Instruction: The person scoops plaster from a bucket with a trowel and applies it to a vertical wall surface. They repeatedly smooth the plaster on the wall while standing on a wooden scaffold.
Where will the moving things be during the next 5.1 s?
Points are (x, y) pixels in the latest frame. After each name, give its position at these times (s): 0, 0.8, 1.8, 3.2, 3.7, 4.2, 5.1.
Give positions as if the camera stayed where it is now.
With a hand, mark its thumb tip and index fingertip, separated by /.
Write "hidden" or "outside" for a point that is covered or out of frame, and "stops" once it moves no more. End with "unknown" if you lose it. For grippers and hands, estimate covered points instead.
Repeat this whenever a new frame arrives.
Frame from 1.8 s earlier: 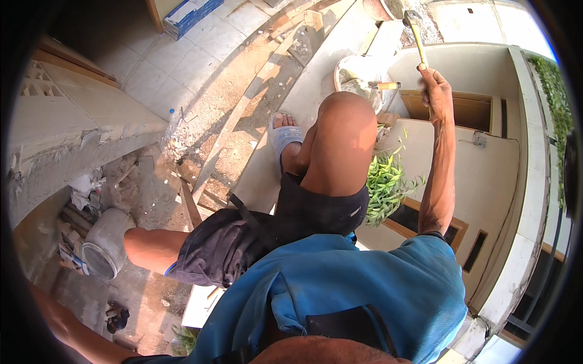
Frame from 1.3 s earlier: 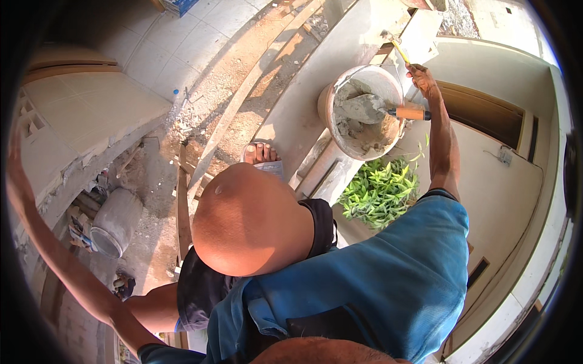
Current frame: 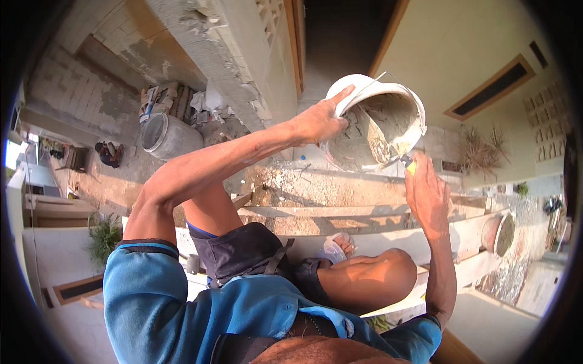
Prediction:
white plaster bucket: (373, 125) (188, 101) hidden hidden hidden hidden hidden
pointed steel trowel: (384, 146) (220, 124) hidden hidden hidden hidden hidden
left hand: (340, 125)/(350, 87) (195, 130)/(188, 98) (28, 232)/(56, 204) unknown
right hand: (410, 173)/(416, 158) (248, 125)/(250, 110) unknown

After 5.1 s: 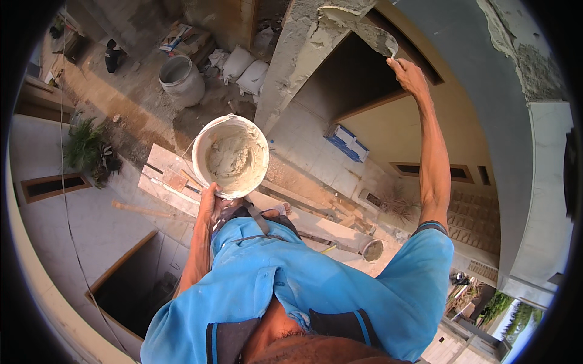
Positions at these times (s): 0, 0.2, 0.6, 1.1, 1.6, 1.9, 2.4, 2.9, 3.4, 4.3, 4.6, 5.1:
white plaster bucket: (230, 157) (232, 156) (233, 162) (228, 163) (233, 156) (227, 143) (244, 122) (256, 125) (239, 120) (230, 140) (231, 138) (265, 126)
pointed steel trowel: (381, 41) (388, 53) (351, 26) (358, 29) (388, 33) (367, 75) (270, 130) (243, 149) (273, 127) (373, 39) (388, 57) (270, 128)
left hand: (219, 183)/(224, 179) (220, 184)/(222, 184) (220, 186)/(225, 183) (217, 188)/(220, 184) (218, 181)/(223, 180) (212, 173)/(211, 165) (218, 159)/(205, 122) (227, 168)/(221, 146) (224, 154)/(231, 145) (216, 168)/(221, 163) (218, 166)/(222, 160) (237, 159)/(232, 140)
right hand: (390, 59)/(396, 71) (396, 74)/(402, 88) (357, 43)/(358, 56) (368, 49)/(376, 56) (392, 51)/(395, 66) (380, 107)/(381, 106) (298, 142)/(301, 135) (262, 169)/(270, 161) (284, 159)/(295, 155) (387, 54)/(391, 62) (400, 83)/(407, 91) (304, 145)/(305, 137)

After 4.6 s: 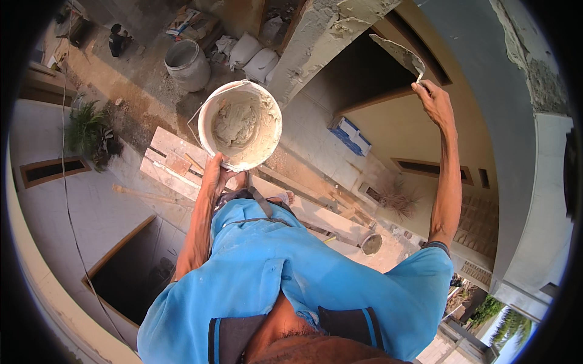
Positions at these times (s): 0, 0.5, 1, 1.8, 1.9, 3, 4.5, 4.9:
white plaster bucket: (240, 126) (275, 117) (277, 116) (239, 114) (238, 114) (228, 137) stops
pointed steel trowel: (404, 58) (281, 120) (263, 131) (389, 29) (394, 26) (350, 35) (352, 54) (369, 38)
left hand: (225, 154)/(229, 148) (246, 149)/(241, 128) (244, 151)/(243, 135) (229, 143)/(234, 137) (228, 144)/(234, 138) (220, 164)/(225, 159) (219, 160)/(225, 156) (217, 158)/(225, 158)
right hand: (414, 85)/(420, 93) (315, 139)/(316, 131) (285, 155)/(289, 146) (392, 61)/(390, 67) (398, 57)/(396, 63) (356, 52)/(361, 61) (357, 70)/(364, 74) (384, 53)/(392, 59)

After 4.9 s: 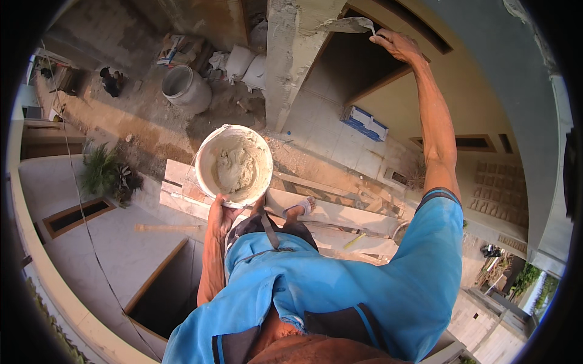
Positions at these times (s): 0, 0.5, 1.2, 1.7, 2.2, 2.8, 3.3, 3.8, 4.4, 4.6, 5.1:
white plaster bucket: (234, 167) (255, 156) (284, 159) (277, 155) (244, 137) (234, 185) (235, 194) (237, 192) (233, 195) stops
pointed steel trowel: (352, 25) (327, 146) (291, 173) (270, 170) (308, 106) outside (389, 22) outside outside outside (307, 70)
left hand: (224, 192)/(232, 189) (241, 187)/(239, 176) (262, 200)/(244, 164) (261, 194)/(245, 167) (234, 173)/(240, 161) (233, 217)/(237, 206) (239, 227)/(242, 215) (239, 223)/(243, 213) (235, 225)/(239, 214) (234, 223)/(239, 212) (231, 224)/(231, 215)
right hand: (372, 38)/(383, 43) (360, 163)/(362, 150) (325, 183)/(324, 174) (292, 192)/(297, 180) (310, 156)/(320, 142) (386, 15)/(390, 33) (399, 47)/(402, 64) (352, 22)/(364, 29) (365, 3)/(382, 8) (355, 11)/(366, 21) (320, 84)/(330, 87)

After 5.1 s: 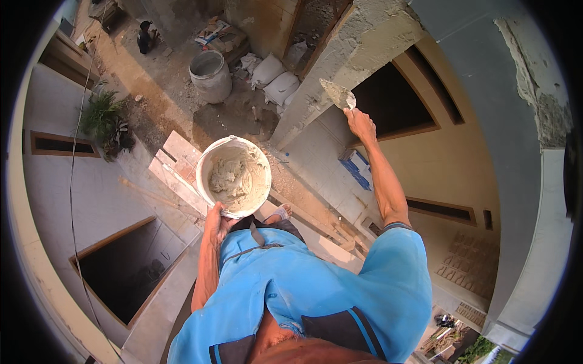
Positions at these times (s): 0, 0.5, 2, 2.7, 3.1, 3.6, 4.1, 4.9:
white plaster bucket: (233, 177) (263, 147) (262, 149) (262, 134) (267, 137) (280, 128) (274, 139) (209, 174)
pointed steel trowel: (341, 96) (289, 135) (275, 141) (256, 163) (271, 147) (324, 125) (382, 70) (385, 61)
left hand: (224, 203)/(225, 196) (245, 181)/(239, 165) (246, 185)/(228, 155) (241, 180)/(226, 156) (251, 170)/(246, 159) (266, 161)/(270, 153) (259, 169)/(264, 163) (205, 202)/(212, 195)
right hand: (347, 111)/(354, 117) (299, 159)/(304, 158) (305, 167)/(306, 154) (284, 178)/(281, 166) (289, 173)/(295, 159) (327, 167)/(337, 161) (387, 100)/(389, 104) (395, 84)/(394, 95)

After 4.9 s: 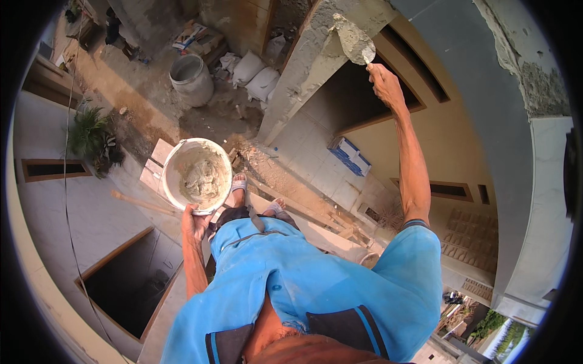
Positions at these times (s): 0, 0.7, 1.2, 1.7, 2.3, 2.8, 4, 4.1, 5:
white plaster bucket: (197, 177) (192, 174) (197, 165) (197, 169) (197, 170) (205, 167) (220, 143) (221, 142) (251, 139)
pointed steel trowel: (358, 45) (358, 33) (377, 19) (350, 30) (372, 27) (383, 15) (275, 127) (271, 134) (244, 155)
left hand: (195, 205)/(202, 197) (191, 201)/(196, 194) (193, 194)/(199, 185) (193, 196)/(199, 188) (194, 197)/(200, 189) (197, 193)/(204, 186) (203, 179)/(205, 176) (207, 172)/(206, 165) (232, 177)/(219, 148)
right hand: (370, 66)/(371, 77) (361, 58)/(371, 62) (385, 42)/(390, 51) (353, 50)/(358, 60) (377, 51)/(385, 57) (382, 30)/(385, 43) (304, 147)/(306, 140) (299, 158)/(301, 150) (260, 176)/(268, 167)

